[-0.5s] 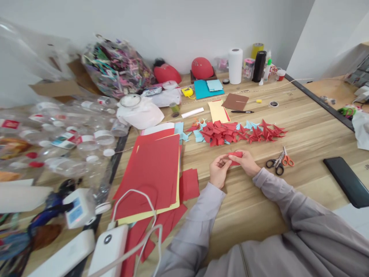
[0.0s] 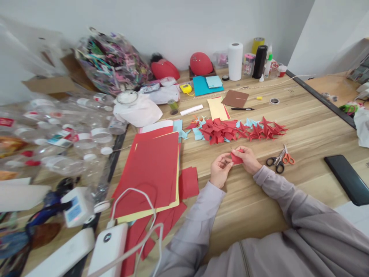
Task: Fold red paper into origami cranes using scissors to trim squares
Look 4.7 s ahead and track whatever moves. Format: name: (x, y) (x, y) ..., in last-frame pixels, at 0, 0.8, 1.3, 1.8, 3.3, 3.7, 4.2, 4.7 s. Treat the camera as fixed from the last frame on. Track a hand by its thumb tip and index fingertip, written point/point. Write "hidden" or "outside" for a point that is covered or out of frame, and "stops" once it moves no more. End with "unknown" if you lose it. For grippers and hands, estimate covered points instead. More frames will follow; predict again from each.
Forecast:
left hand: (235, 162)/(231, 154) (235, 163)/(232, 153) (234, 162)/(234, 157) (234, 160)/(233, 162) (235, 161)/(234, 163) (237, 163)/(237, 165) (234, 160)/(233, 160) (235, 160)/(233, 162)

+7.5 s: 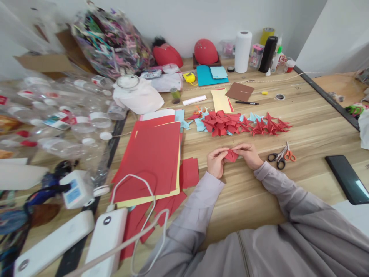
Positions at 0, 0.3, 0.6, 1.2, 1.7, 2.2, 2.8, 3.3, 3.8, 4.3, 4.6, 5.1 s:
left hand: (229, 151)/(228, 149) (232, 151)/(230, 149) (232, 152)/(230, 150) (230, 150)/(230, 151) (232, 152)/(231, 151) (233, 152)/(232, 152) (234, 153)/(234, 153) (232, 152)/(231, 153) (230, 151)/(228, 147) (230, 150)/(229, 150) (227, 149)/(227, 150) (227, 149)/(226, 152)

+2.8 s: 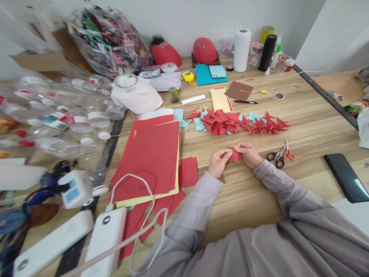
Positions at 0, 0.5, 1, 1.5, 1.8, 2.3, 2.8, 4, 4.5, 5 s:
small folded red paper: (236, 155) (235, 154) (233, 152) (231, 153) (229, 153) (230, 152) (231, 152) (231, 151) (231, 148) (229, 145)
left hand: (233, 153)/(233, 152) (231, 151)/(230, 152) (229, 150)/(227, 146) (229, 149)/(228, 149) (226, 148)/(226, 150) (226, 148)/(225, 151) (225, 148)/(228, 150) (228, 149)/(226, 147) (229, 149)/(223, 140) (227, 148)/(222, 140)
right hand: (234, 147)/(237, 151) (236, 144)/(239, 149) (234, 148)/(234, 144) (232, 150)/(233, 146) (231, 151)/(232, 149) (233, 146)/(235, 147) (232, 148)/(232, 150) (231, 149)/(230, 149) (234, 146)/(234, 141) (236, 147)/(231, 144)

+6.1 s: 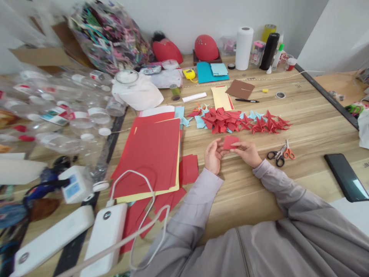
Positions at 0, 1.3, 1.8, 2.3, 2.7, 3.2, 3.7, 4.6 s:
left hand: (219, 142)/(221, 140) (234, 152)/(230, 150) (236, 154)/(230, 151) (235, 154)/(230, 151) (237, 155)/(232, 155) (238, 153)/(234, 157) stops
right hand: (230, 151)/(230, 146) (234, 145)/(237, 144) (234, 144)/(238, 144) (235, 143)/(239, 144) (234, 144)/(239, 145) stops

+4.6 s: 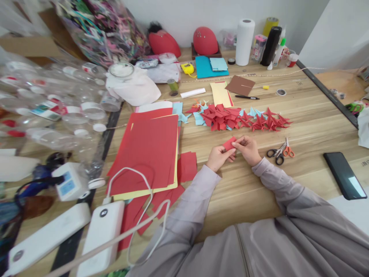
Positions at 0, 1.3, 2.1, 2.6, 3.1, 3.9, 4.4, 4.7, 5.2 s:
right hand: (232, 143)/(237, 144) (233, 142)/(236, 149) (233, 141)/(237, 149) (230, 145)/(235, 149) (235, 139)/(236, 148) (231, 145)/(234, 149) (231, 145)/(235, 150) stops

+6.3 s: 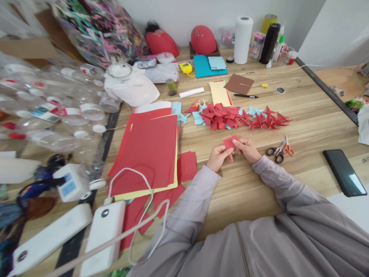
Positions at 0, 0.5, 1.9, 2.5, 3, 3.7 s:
left hand: (235, 148)/(233, 154) (235, 148)/(231, 157) (234, 147)/(231, 151) (228, 143)/(223, 147) (222, 139)/(219, 148) (228, 145)/(225, 142)
right hand: (232, 141)/(238, 152) (230, 145)/(237, 156) (230, 145)/(234, 147) (231, 145)/(237, 147) (228, 151)/(230, 149) (231, 146)/(229, 140)

